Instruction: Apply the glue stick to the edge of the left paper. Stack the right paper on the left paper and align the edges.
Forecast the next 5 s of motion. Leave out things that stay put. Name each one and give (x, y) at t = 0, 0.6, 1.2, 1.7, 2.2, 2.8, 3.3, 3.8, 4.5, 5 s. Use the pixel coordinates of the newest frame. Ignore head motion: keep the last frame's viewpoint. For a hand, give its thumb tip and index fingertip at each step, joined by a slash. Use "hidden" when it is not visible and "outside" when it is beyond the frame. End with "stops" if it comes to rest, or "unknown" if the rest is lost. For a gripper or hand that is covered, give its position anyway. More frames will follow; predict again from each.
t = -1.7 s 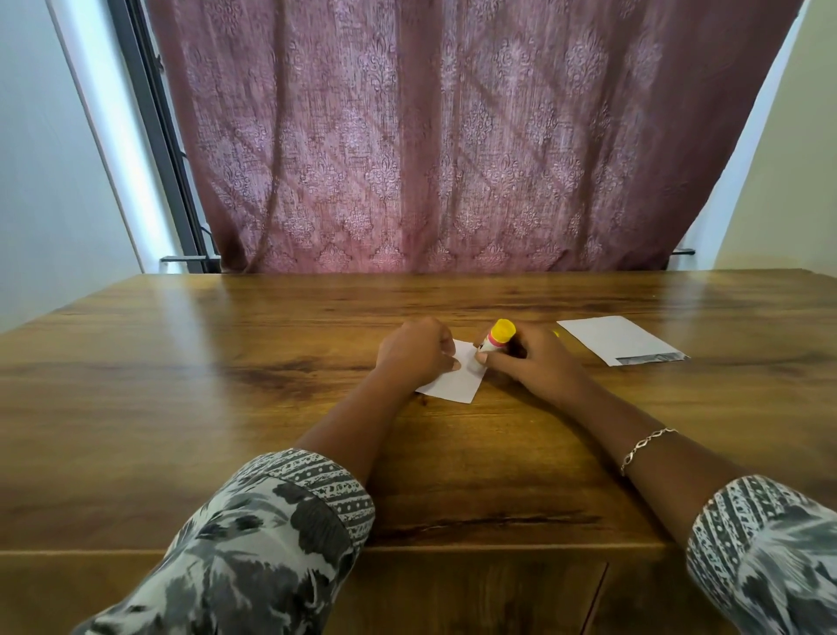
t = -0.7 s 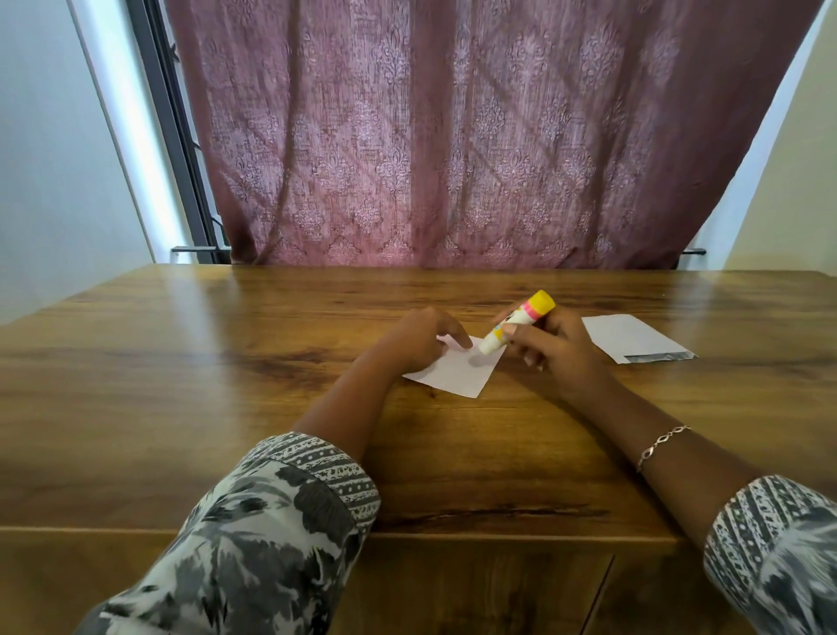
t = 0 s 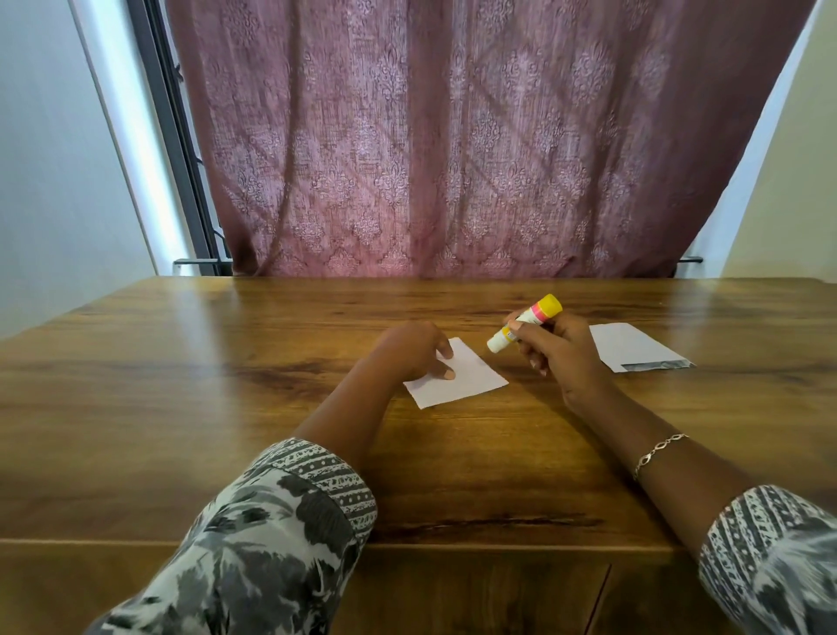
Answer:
white and yellow glue stick: (523, 323) (517, 334) (510, 338) (501, 346) (488, 361) (545, 293) (580, 297) (563, 312) stops
left hand: (451, 370)/(450, 348) (462, 363)/(431, 347) stops
right hand: (512, 318)/(508, 318) (508, 328)/(511, 333) (495, 337)/(501, 332) (486, 346)/(491, 345) (473, 368)/(473, 366) (540, 308)/(537, 284) (565, 310)/(572, 297) (555, 331)/(557, 308) (630, 350)/(659, 341) (627, 353)/(667, 338)

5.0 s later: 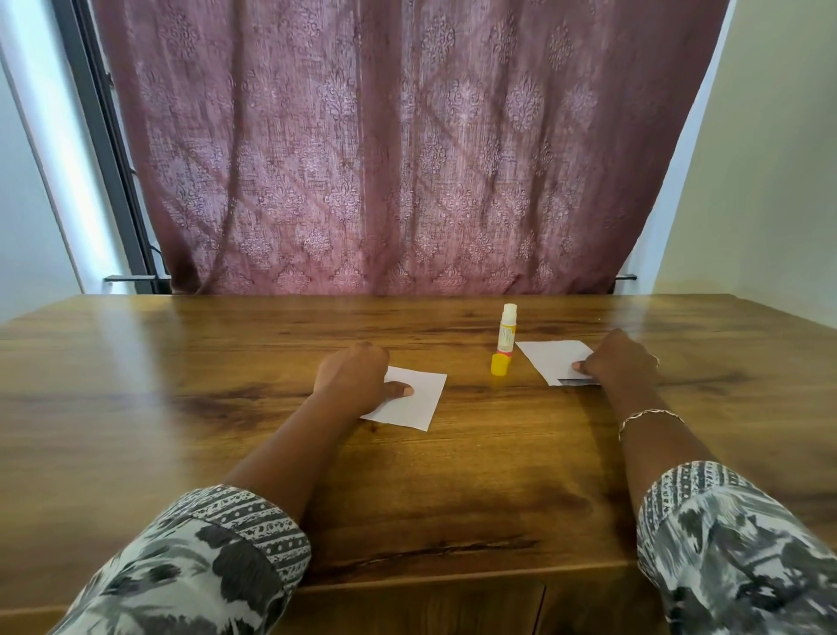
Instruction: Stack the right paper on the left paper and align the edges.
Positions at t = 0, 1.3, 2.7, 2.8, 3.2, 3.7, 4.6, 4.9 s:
white paper square: (404, 397) (407, 399) (386, 398) (388, 400) (396, 395) (374, 384) stops
white paper square: (564, 363) (521, 259) (370, 305) (371, 304) (374, 284) hidden (356, 303) (345, 295)
left hand: (411, 380)/(381, 368) (410, 362)/(382, 359) (356, 353)/(338, 360) (376, 369)/(342, 370) (387, 383)/(354, 373) (343, 339)/(362, 337) (371, 331)/(383, 327) (373, 333)/(383, 326)
right hand: (568, 368)/(603, 352) (558, 303)/(554, 283) (481, 312)/(479, 308) (482, 309)/(482, 307) (494, 305)/(492, 298) (469, 317)/(471, 310) (473, 319)/(474, 305) (477, 317)/(476, 310)

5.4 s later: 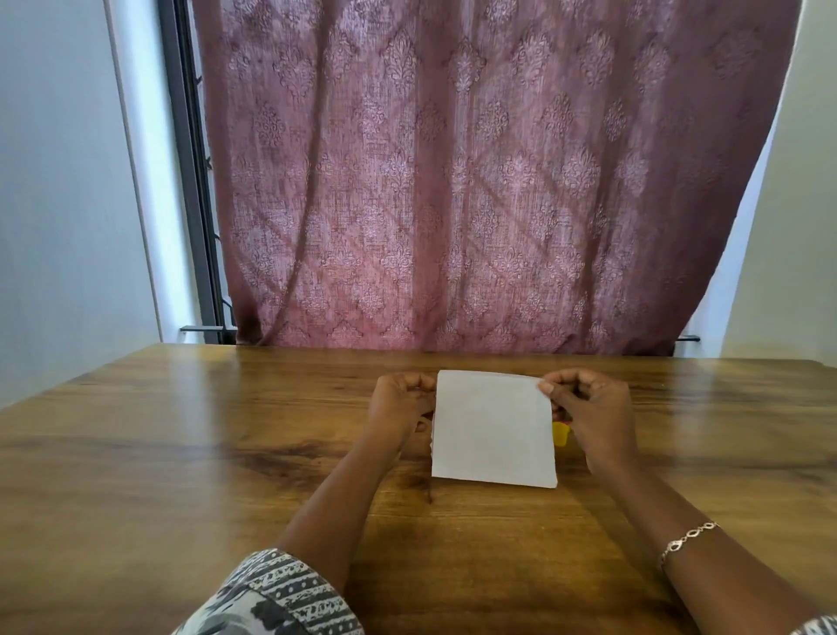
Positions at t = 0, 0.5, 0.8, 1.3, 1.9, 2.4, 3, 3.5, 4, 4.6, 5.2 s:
white paper square: (493, 428) (496, 426) (490, 426) (477, 419) (456, 413) (440, 399) (446, 410) (445, 391) (446, 389) (445, 396) (442, 412)
left hand: (436, 396)/(448, 392) (441, 395)/(451, 393) (437, 359)/(451, 381) (440, 373)/(438, 374) (434, 364)/(435, 366) (429, 358)/(429, 360) (429, 358)/(430, 362) (408, 350)/(406, 355) (403, 348)/(401, 353) (455, 354)/(452, 338) (445, 354)/(445, 362)
right hand: (540, 381)/(541, 381) (545, 379)/(542, 379) (543, 379)/(539, 383) (534, 377)/(531, 382) (465, 363)/(455, 348) (435, 355)/(434, 358) (443, 355)/(443, 361) (487, 356)/(483, 358) (491, 347)/(491, 351) (471, 360)/(472, 363) (452, 367)/(455, 368)

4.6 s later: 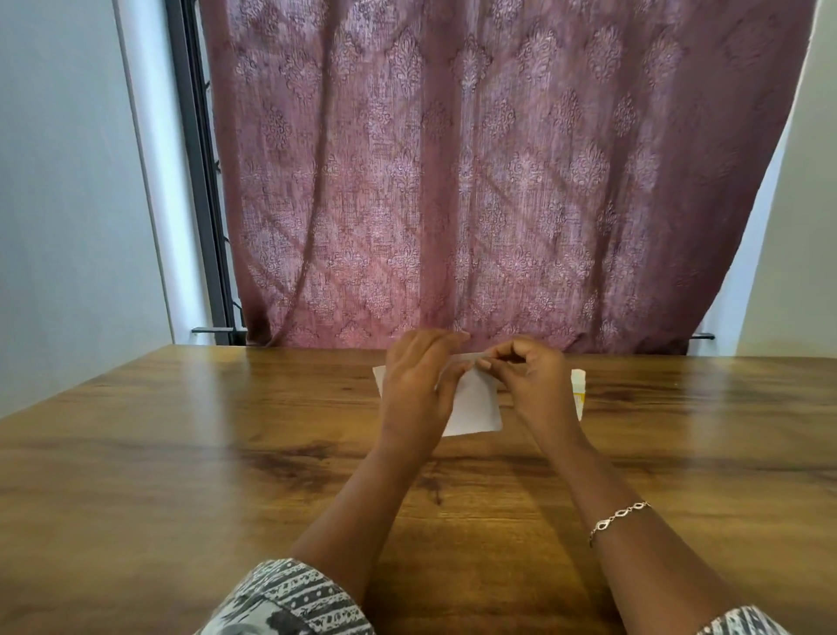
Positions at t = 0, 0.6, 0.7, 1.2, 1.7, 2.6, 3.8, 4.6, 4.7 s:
white paper square: (452, 397) (450, 414) (450, 416) (433, 393) (435, 391) (448, 409) (457, 401) (443, 439) (442, 441)
left hand: (462, 354)/(459, 339) (452, 354)/(452, 363) (451, 353)/(452, 361) (414, 342)/(422, 343) (394, 336)/(404, 342) (457, 355)/(459, 361) (418, 363)/(407, 352) (463, 367)/(460, 368) (462, 369)/(461, 370)
right hand: (478, 360)/(479, 363) (460, 367)/(463, 368) (459, 369)/(462, 370) (466, 384)/(469, 382) (481, 366)/(483, 365) (461, 364)/(460, 366) (499, 359)/(503, 361) (460, 384)/(485, 358) (457, 380)/(473, 365)

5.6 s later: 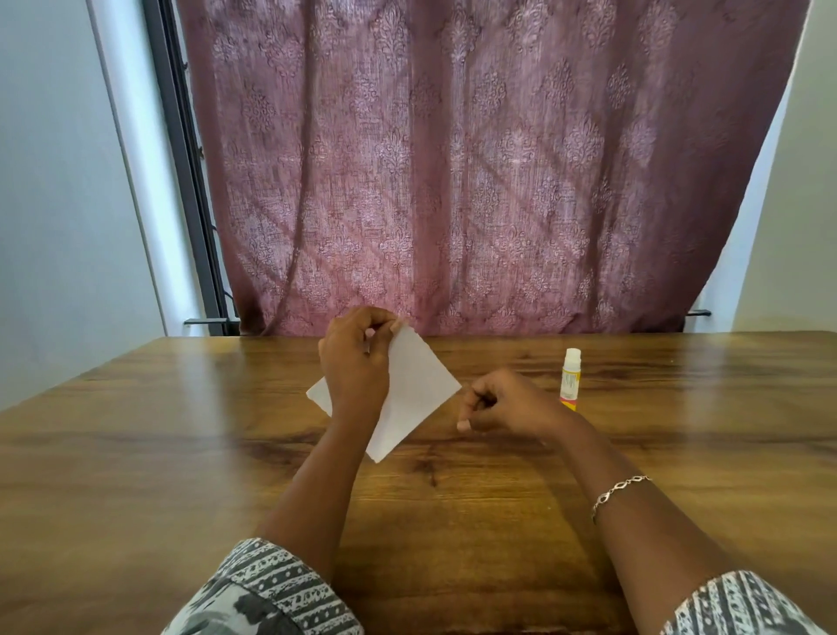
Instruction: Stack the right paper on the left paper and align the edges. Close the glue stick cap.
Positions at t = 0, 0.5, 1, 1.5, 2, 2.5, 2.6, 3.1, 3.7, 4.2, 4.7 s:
white and yellow glue stick: (570, 380) (570, 380) (570, 380) (570, 380) (570, 380) (560, 345) (536, 346) (486, 359) (480, 356) (485, 353) (487, 356)
white paper square: (396, 389) (424, 404) (452, 422) (456, 432) (466, 434) (457, 427) stops
left hand: (397, 316)/(401, 320) (440, 339)/(440, 342) (448, 423)/(451, 405) (446, 430)/(450, 418) (463, 411)/(458, 393) (521, 354)/(496, 337) (542, 349)/(511, 334) (500, 355)/(504, 353) (492, 350)/(499, 351) (497, 354)/(503, 349) (499, 355)/(506, 354)
right hand: (457, 423)/(460, 423) (447, 376)/(455, 372) (481, 401)/(484, 404) (567, 330)/(570, 339) (569, 394)/(569, 373) (537, 354)/(547, 353) (519, 357)/(524, 354) (484, 395)/(470, 369) (472, 392)/(466, 361) (467, 389)/(464, 359) (465, 391)/(468, 360)

